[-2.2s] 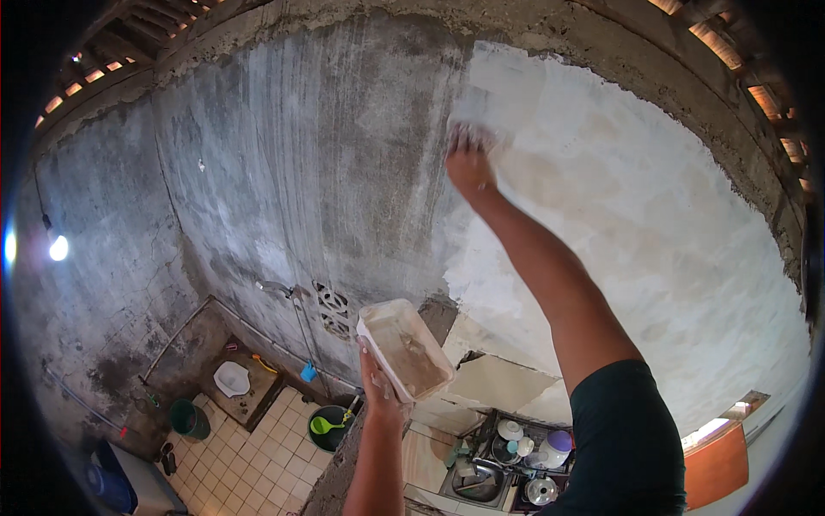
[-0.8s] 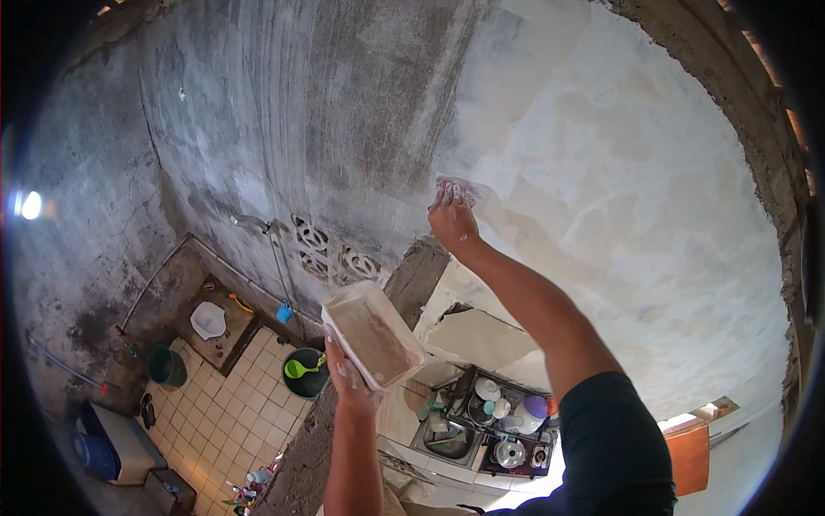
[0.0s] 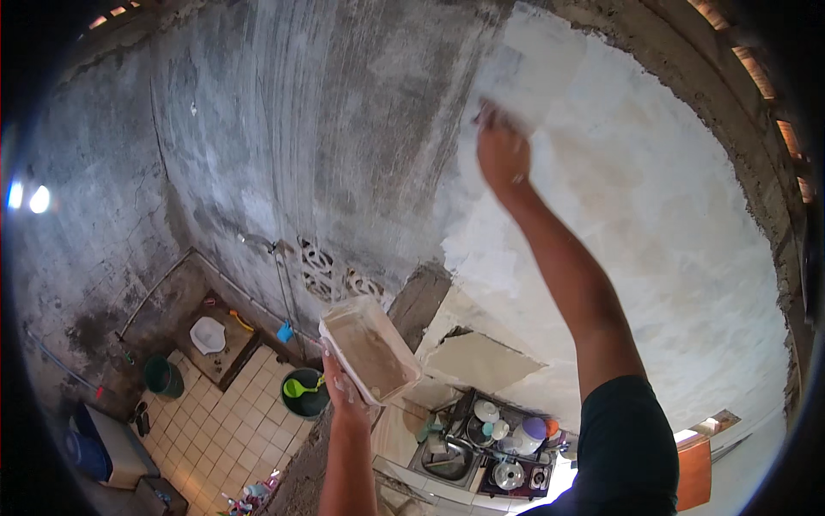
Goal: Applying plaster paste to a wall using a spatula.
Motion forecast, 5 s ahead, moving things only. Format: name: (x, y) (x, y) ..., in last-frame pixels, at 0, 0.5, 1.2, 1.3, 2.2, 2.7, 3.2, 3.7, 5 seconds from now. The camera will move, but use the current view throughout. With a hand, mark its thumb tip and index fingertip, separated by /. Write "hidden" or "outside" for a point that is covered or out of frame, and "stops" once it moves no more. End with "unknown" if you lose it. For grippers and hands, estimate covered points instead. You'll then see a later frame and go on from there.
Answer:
rectangular plastic plaster tub: (370, 350) (371, 354) (375, 368) (372, 369) (434, 392) (451, 401) (408, 358) (375, 325) (386, 321)
red plaster-covered spatula: (503, 119) (461, 195) (460, 250) (441, 273) (474, 398) (471, 408) (498, 297) (436, 242) (466, 220)
left hand: (325, 346)/(343, 330) (327, 354)/(342, 335) (334, 365)/(355, 353) (335, 366)/(356, 353) (392, 382)/(414, 367) (423, 381)/(444, 375) (371, 350)/(397, 334) (342, 324)/(366, 308) (352, 317)/(375, 304)
right hand: (482, 130)/(489, 116) (439, 209)/(451, 185) (438, 265)/(444, 243) (434, 278)/(439, 259) (496, 396)/(491, 398) (493, 394)/(485, 391) (513, 311)/(511, 304) (450, 262)/(435, 251) (449, 240)/(450, 215)

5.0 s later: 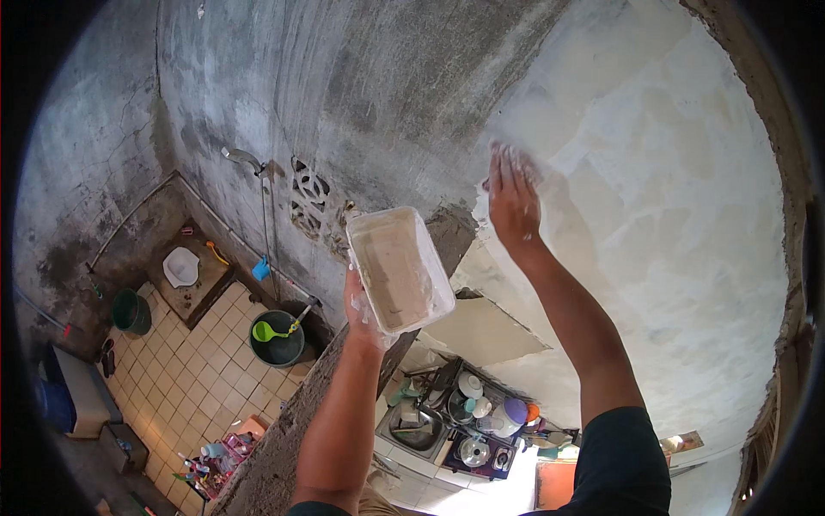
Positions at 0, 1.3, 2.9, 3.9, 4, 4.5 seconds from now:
red plaster-covered spatula: (514, 164) (504, 166) (476, 198) (485, 195) (474, 204) (473, 212)
right hand: (488, 184)/(497, 154) (477, 188)/(486, 161) (455, 208)/(463, 182) (464, 212)/(471, 187) (458, 209)/(463, 185) (458, 213)/(464, 191)

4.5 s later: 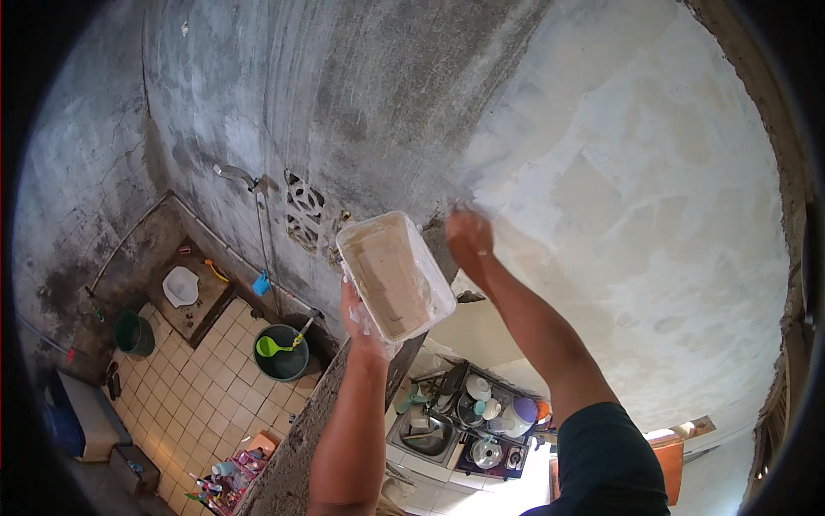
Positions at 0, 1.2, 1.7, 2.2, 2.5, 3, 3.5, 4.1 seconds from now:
rectangular plastic plaster tub: (396, 277) (407, 281) (402, 279) (407, 282) (415, 287) (420, 289) (409, 283) (423, 290)
red plaster-covered spatula: (469, 213) (476, 256) (483, 273) (463, 303) (467, 309) (469, 306) (500, 303) (507, 269)
left hand: (349, 272)/(375, 255) (357, 268)/(391, 255) (352, 271)/(379, 258) (364, 267)/(389, 254) (368, 267)/(398, 255) (375, 269)/(402, 258) (360, 267)/(386, 254) (387, 270)/(405, 259)
right hand: (453, 215)/(458, 191) (496, 266)/(487, 261) (500, 299)/(498, 280) (466, 319)/(464, 290) (468, 330)/(463, 296) (481, 334)/(476, 294) (516, 331)/(514, 312) (507, 299)/(507, 290)

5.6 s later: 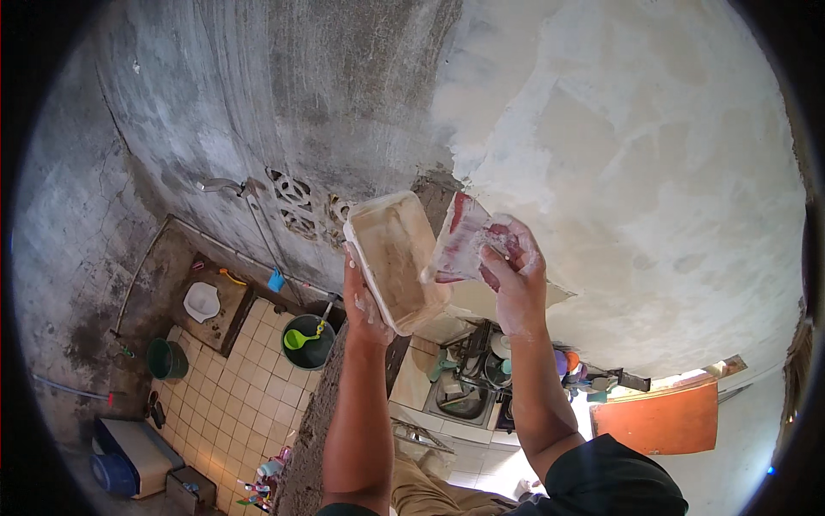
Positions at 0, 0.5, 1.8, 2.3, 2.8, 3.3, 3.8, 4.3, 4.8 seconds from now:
red plaster-covered spatula: (467, 241) (482, 193) (472, 161) (454, 182) (447, 161) (455, 140) (453, 146) (451, 170) (487, 166)
right hand: (486, 251)/(500, 216) (511, 220)/(501, 193) (472, 153)/(479, 154) (449, 175)/(458, 174) (458, 151)/(465, 153) (461, 134)/(471, 138) (458, 138)/(471, 145) (449, 163)/(459, 165) (482, 163)/(488, 168)

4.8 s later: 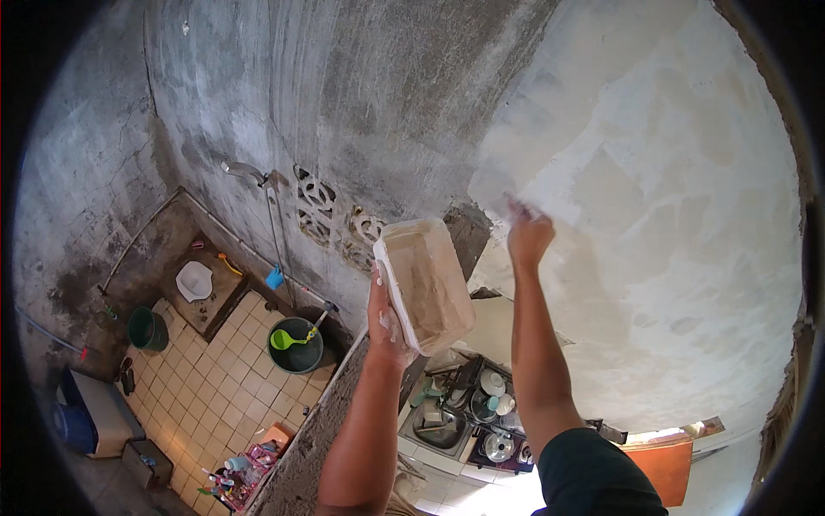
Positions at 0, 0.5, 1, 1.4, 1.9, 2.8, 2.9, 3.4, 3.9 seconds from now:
red plaster-covered spatula: (518, 208) (519, 200) (544, 193) (534, 204) (533, 204) (542, 192) (546, 193) (553, 196) (528, 194)
left hand: (375, 271)/(405, 257) (371, 273)/(397, 258) (369, 274)/(396, 259) (369, 270)/(398, 258) (367, 272)/(396, 257) (365, 275)/(387, 257) stops
right hand: (514, 204)/(518, 210) (520, 198)/(525, 202) (548, 193)/(549, 196) (536, 202)/(541, 205) (542, 206)/(540, 207) (552, 194)/(552, 198) (555, 192)/(553, 200) (564, 196)/(561, 200) (544, 196)/(544, 200)

